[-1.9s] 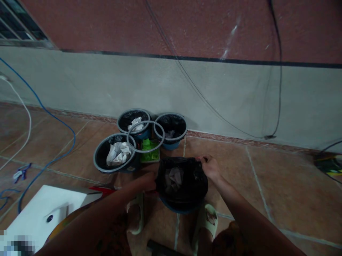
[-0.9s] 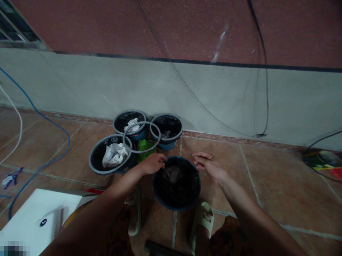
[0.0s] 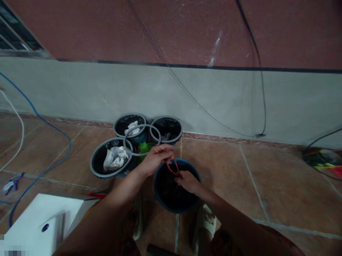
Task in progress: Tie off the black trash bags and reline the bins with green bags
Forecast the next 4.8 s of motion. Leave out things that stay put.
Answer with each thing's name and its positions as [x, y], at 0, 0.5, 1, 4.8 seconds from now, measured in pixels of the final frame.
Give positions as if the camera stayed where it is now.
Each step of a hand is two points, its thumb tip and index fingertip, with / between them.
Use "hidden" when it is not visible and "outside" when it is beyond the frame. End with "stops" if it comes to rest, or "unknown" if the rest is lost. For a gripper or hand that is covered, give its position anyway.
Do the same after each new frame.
left hand: [173, 153]/[175, 151] [191, 177]/[192, 170] [183, 179]/[186, 178] [187, 163]/[186, 164]
right hand: [177, 178]/[174, 179] [187, 166]/[182, 163] [202, 152]/[201, 150] [185, 169]/[182, 168]

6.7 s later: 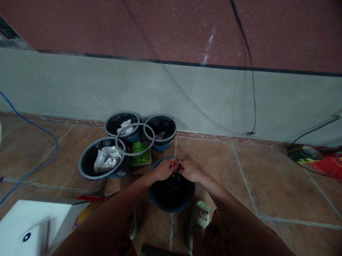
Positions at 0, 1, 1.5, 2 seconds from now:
left hand: [177, 168]/[177, 170] [176, 167]/[180, 165] [171, 173]/[171, 176] [164, 179]/[163, 177]

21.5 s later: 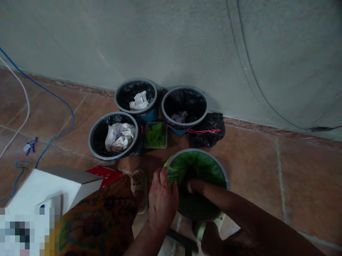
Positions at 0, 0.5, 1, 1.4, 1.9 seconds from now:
left hand: [173, 183]/[169, 170] [184, 165]/[183, 163] [188, 155]/[187, 148] [181, 155]/[183, 149] [169, 180]/[164, 167]

